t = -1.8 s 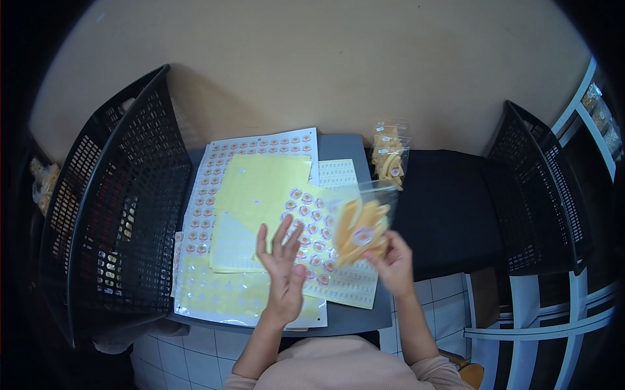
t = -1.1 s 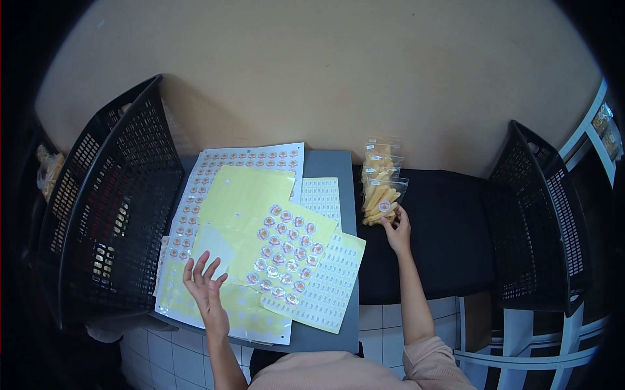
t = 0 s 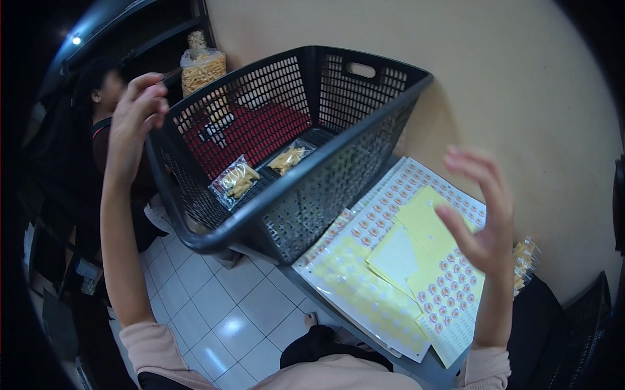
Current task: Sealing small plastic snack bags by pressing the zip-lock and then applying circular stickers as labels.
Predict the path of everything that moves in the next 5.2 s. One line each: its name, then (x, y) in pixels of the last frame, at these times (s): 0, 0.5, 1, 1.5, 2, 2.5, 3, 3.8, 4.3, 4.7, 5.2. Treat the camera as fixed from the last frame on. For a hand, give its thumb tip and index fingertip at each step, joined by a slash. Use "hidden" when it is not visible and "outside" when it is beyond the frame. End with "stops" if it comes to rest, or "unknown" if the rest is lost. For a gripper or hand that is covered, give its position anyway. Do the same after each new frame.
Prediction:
clear zip bag of yellow snack sticks: (235, 181) (235, 181) (235, 181) (232, 194) (261, 138) (344, 10) (543, 224) (475, 291) (468, 288) (467, 287) (464, 282)
left hand: (152, 89)/(163, 77) (249, 93)/(250, 81) (231, 184)/(259, 168) (234, 206)/(251, 188) (285, 160)/(280, 167) (391, 49)/(412, 51) (538, 112)/(521, 125) (462, 267)/(465, 256) (457, 270)/(457, 246) (458, 271)/(459, 248) (449, 266)/(448, 250)
right hand: (439, 206)/(452, 166) (293, 138)/(292, 115) (301, 121)/(302, 100) (298, 134)/(297, 108) (300, 100)/(298, 77) (362, 26)/outside (532, 218)/(558, 192) (477, 267)/(477, 262) (465, 268)/(467, 262) (462, 271)/(466, 266) (461, 271)/(465, 268)

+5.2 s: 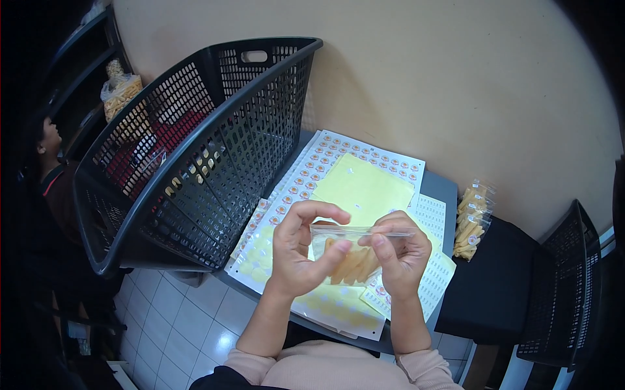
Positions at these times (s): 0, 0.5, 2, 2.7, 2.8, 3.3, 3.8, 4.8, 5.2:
clear zip bag of yellow snack sticks: (352, 254) (351, 251) (363, 258) (353, 248) (351, 250) (351, 246) (344, 241) (321, 239) (275, 268)
yellow sheet of round stickers: (376, 283) (376, 283) (376, 283) (376, 283) (376, 283) (376, 283) (376, 283) (376, 283) (390, 254)
left hand: (347, 236)/(338, 219) (336, 237)/(328, 236) (359, 243)/(354, 239) (340, 231)/(334, 226) (341, 233)/(333, 228) (348, 235)/(327, 222) (342, 225)/(314, 210) (302, 224)/(300, 218) (262, 214)/(279, 223)
right hand: (368, 238)/(372, 234) (369, 241)/(378, 232) (368, 244)/(387, 208) (370, 231)/(381, 210) (367, 233)/(374, 223) (368, 228)/(368, 226) (374, 222)/(370, 219) (391, 228)/(393, 200) (426, 256)/(445, 237)

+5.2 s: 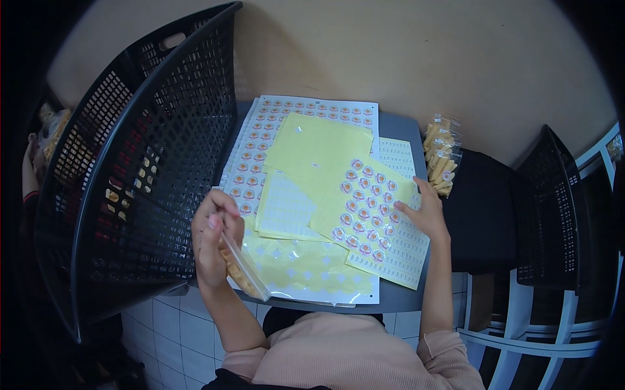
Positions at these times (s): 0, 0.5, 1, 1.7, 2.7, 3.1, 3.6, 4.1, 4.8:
clear zip bag of yellow snack sticks: (241, 267) (253, 276) (260, 283) (278, 272) (262, 203) (255, 200) (277, 186) (355, 214) (312, 221)
yellow sheet of round stickers: (362, 209) (365, 206) (360, 206) (362, 210) (319, 158) (302, 171) (307, 178) stops
round logo sticker: hidden hidden hidden hidden (319, 117) (362, 113) (368, 202) (393, 234) (346, 241)
left hand: (207, 211)/(230, 214) (234, 210)/(263, 201) (250, 215)/(280, 219) (289, 203)/(300, 218) (303, 130)/(299, 148) (288, 135)/(294, 154) (282, 120)/(283, 132) (345, 212)/(343, 185) (314, 234)/(301, 201)
right hand: (401, 203)/(416, 178) (386, 204)/(405, 170) (352, 195)/(357, 176) (347, 188)/(350, 185) (320, 116)/(324, 116) (358, 111)/(358, 116) (375, 197)/(370, 193) (394, 232)/(368, 214) (353, 250)/(357, 252)

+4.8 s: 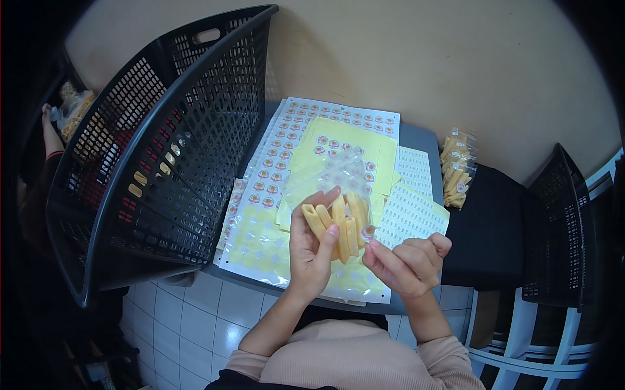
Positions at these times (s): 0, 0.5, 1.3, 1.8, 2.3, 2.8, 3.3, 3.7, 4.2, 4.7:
clear zip bag of yellow snack sticks: (337, 214) (316, 229) (322, 227) (321, 212) (319, 196) (324, 199) (337, 202) (344, 208) (334, 213) (327, 213)
sheet of small white labels: (410, 222) (410, 222) (410, 222) (410, 222) (410, 222) (410, 222) (410, 222) (410, 222) (412, 237) (410, 246)
round logo sticker: (368, 234) (363, 238) (350, 226) (346, 215) (343, 209) (338, 215) (347, 219) (349, 224) (338, 230) (330, 231)
left hand: (338, 227)/(328, 195) (328, 244)/(308, 210) (332, 240)/(312, 206) (340, 230)/(311, 197) (335, 216)/(308, 182) (324, 204)/(316, 180) (348, 216)/(330, 185) (358, 228)/(335, 188) (353, 233)/(330, 194) (344, 234)/(323, 197)
right hand: (373, 244)/(378, 245) (365, 242)/(376, 244) (353, 230)/(366, 236) (341, 220)/(346, 225) (345, 219)/(355, 219) (344, 223)/(369, 189) (357, 217)/(374, 195) (363, 228)/(380, 205) (433, 216)/(442, 205) (430, 228)/(442, 214)

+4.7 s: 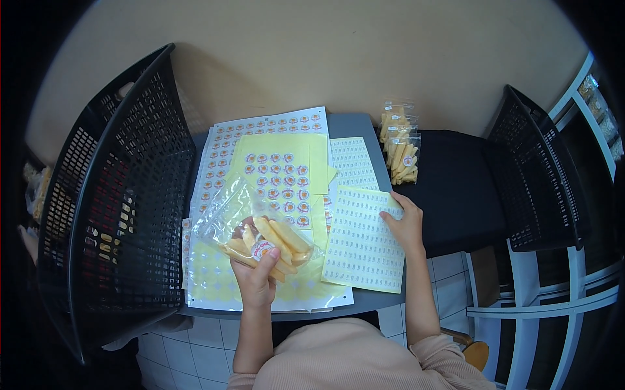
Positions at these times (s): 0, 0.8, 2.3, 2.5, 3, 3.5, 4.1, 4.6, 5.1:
clear zip bag of yellow snack sticks: (256, 234) (245, 232) (286, 227) (287, 227) (292, 228) (311, 229) (440, 169) (399, 171) (399, 171)
round logo sticker: (264, 251) (250, 245) hidden hidden hidden (324, 248) (442, 180) (404, 179) (404, 176)
small white rectangular label: hidden hidden (260, 244) (258, 245) (261, 247) (285, 237) (441, 145) (391, 154) (388, 152)
left hand: (276, 251)/(250, 219) (259, 245)/(237, 221) (280, 251)/(263, 223) (281, 252)/(266, 224) (289, 255)/(263, 225) (304, 250)/(286, 217) (341, 239)/(312, 196) (298, 248)/(286, 215) (291, 250)/(283, 221)
right hand: (385, 213)/(394, 195) (389, 207)/(394, 194) (268, 245)/(268, 239) (264, 245)/(264, 238) (267, 243)/(274, 233) (297, 250)/(317, 217) (435, 196)/(437, 186) (406, 191)/(414, 179) (407, 188)/(417, 175)

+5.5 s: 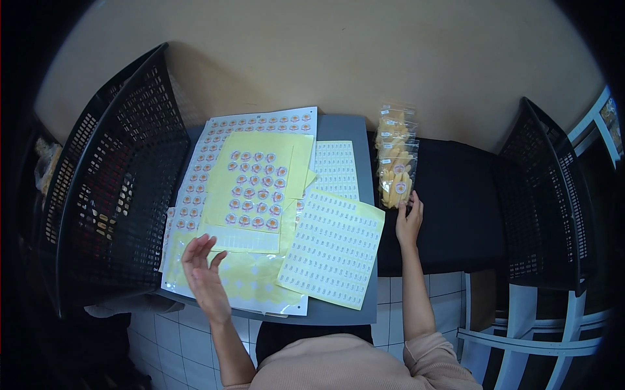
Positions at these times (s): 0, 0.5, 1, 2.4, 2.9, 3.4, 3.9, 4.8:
clear zip bag of yellow snack sticks: (122, 196) (122, 196) (122, 196) (102, 109) hidden (144, 52) (180, 242) (155, 254)
right hand: (402, 202)/(413, 192) (414, 210)/(428, 189) (61, 200)/(49, 181) (63, 191)/(57, 175) (93, 191)/(80, 158) (269, 136)/(308, 72) (207, 197)/(210, 183) (184, 226)/(184, 217)

